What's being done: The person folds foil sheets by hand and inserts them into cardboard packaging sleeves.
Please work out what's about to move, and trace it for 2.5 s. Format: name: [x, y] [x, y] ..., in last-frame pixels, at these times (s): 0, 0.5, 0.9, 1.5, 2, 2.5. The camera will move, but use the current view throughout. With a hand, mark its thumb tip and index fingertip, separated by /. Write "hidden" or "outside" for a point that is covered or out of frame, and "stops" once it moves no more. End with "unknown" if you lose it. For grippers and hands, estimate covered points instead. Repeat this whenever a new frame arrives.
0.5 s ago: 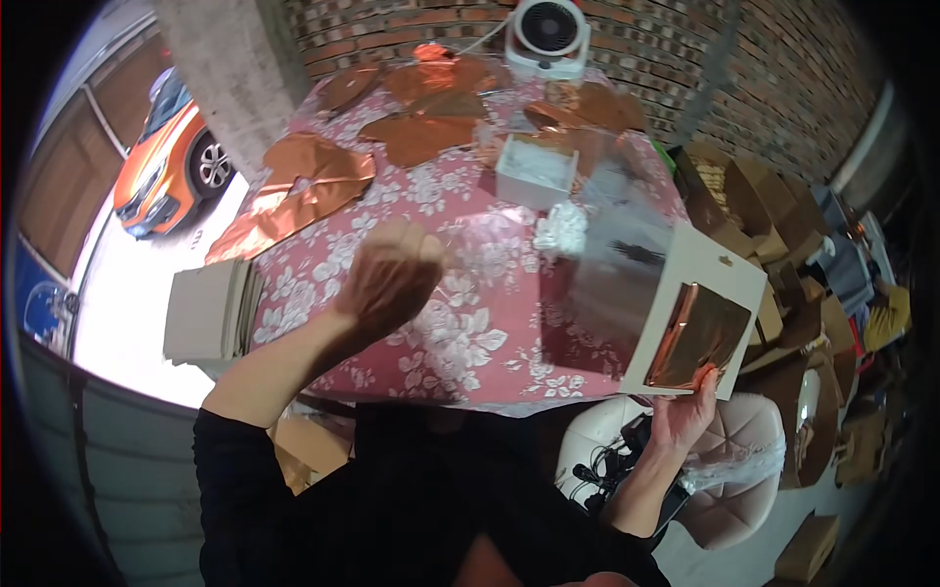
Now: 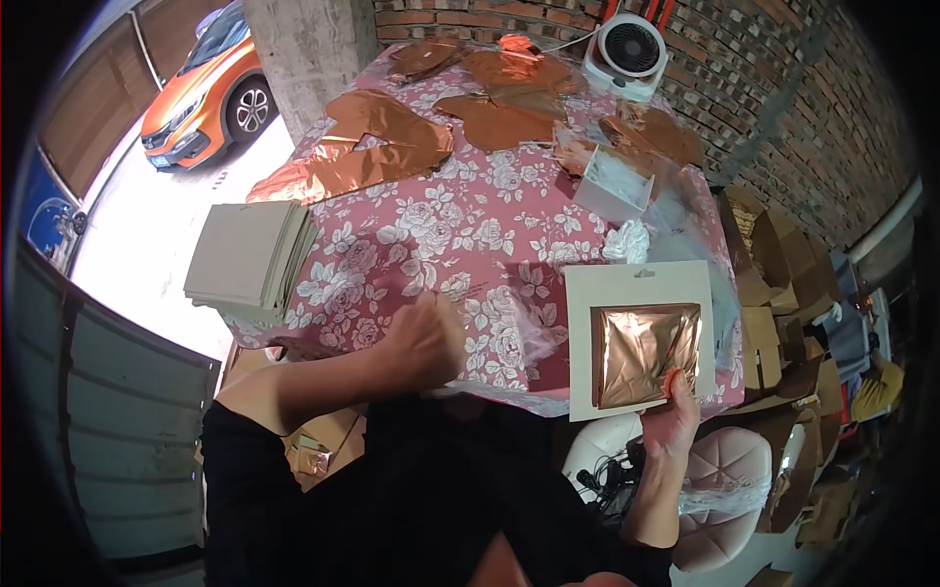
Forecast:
cardboard card with folded copper foil: [642, 342] [642, 346] [601, 383] [598, 378] [578, 384] [570, 386]
clear plastic sleeve: [496, 332] [520, 327] [544, 302] [552, 293] [550, 288] [524, 299]
left hand: [448, 338]/[442, 325] [506, 332]/[497, 324] [532, 325]/[514, 321] [543, 319]/[524, 315] [536, 310]/[517, 310] [529, 336]/[514, 332]
right hand: [680, 378]/[674, 360] [686, 373]/[690, 349] [653, 391]/[646, 386] [645, 389]/[636, 379] [626, 391]/[621, 381] [623, 386]/[612, 383]

